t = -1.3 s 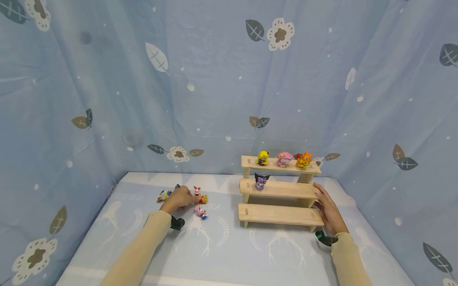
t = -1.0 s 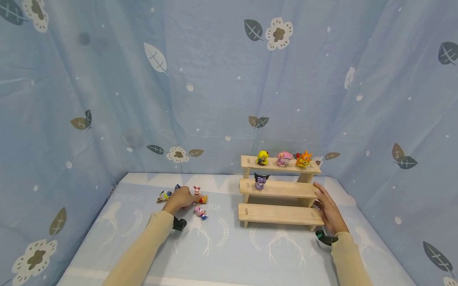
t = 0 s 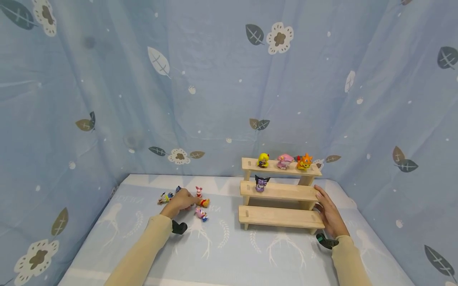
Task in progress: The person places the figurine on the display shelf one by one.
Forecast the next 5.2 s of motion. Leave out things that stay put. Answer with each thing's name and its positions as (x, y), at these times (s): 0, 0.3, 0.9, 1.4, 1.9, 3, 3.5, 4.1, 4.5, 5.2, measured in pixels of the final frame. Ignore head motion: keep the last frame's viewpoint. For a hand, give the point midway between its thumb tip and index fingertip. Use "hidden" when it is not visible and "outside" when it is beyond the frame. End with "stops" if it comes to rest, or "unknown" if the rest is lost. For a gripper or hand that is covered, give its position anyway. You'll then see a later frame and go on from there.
yellow bear figurine in red shirt: (204, 203) (206, 202) (203, 202) (200, 203) (197, 206) (200, 205) (197, 204) (192, 198) (197, 195) (208, 195)
left hand: (194, 202) (197, 200) (195, 201) (197, 199) (196, 201) (201, 202) (198, 207) (195, 202) (199, 197) (208, 194)

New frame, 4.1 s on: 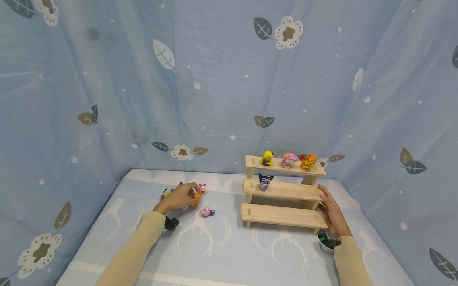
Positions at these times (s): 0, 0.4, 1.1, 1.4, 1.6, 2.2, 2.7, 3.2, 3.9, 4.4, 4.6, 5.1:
yellow bear figurine in red shirt: (195, 195) (200, 192) (210, 192) (214, 191) (217, 190) (222, 188) (230, 185) (237, 183) (250, 175) (266, 174) (273, 176) (287, 182)
left hand: (197, 199) (201, 193) (211, 191) (214, 190) (217, 189) (222, 187) (230, 185) (238, 183) (252, 176) (267, 175) (273, 176) (288, 183)

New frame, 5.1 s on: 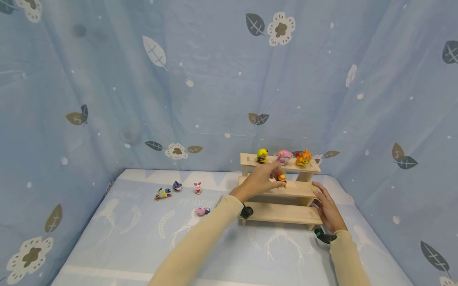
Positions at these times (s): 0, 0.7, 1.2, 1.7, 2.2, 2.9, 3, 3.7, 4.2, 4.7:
yellow bear figurine in red shirt: (282, 180) (290, 186) (287, 186) stops
left hand: (282, 181) (291, 187) (288, 184) (287, 182) (290, 179) (290, 174) (287, 174) (258, 178) (232, 185) (213, 195)

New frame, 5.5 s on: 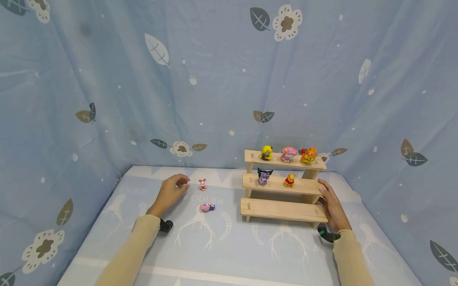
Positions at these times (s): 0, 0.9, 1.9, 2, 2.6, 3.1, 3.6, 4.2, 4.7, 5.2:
cartoon figurine on skateboard: hidden (167, 187) (168, 184) (167, 185) (167, 182) (166, 180) (166, 182) (175, 180) (182, 177) (187, 177)
left hand: (187, 183) (167, 186) (168, 185) (168, 185) (165, 181) (164, 179) (166, 179) (177, 177) (183, 175) (188, 174)

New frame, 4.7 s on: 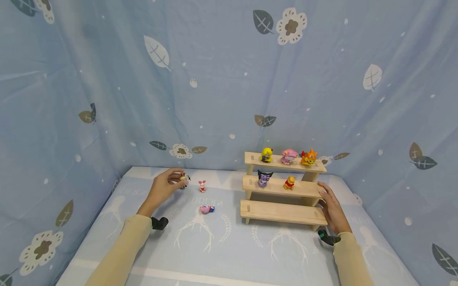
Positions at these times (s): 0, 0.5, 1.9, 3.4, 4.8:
cartoon figurine on skateboard: (182, 179) (188, 179) (221, 175) (277, 172) (310, 182)
left hand: (184, 176) (188, 176) (222, 173) (280, 172) (313, 183)

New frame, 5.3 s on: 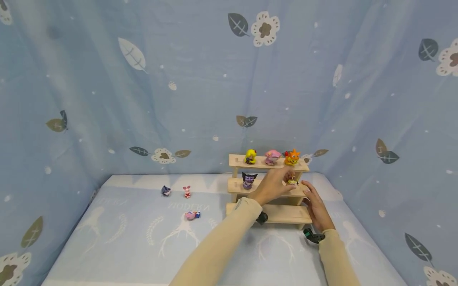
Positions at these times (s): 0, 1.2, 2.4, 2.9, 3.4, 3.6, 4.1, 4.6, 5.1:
left hand: (294, 181) (295, 185) (295, 172) (289, 165) (271, 165) (263, 168) (240, 175) (220, 183) (200, 195)

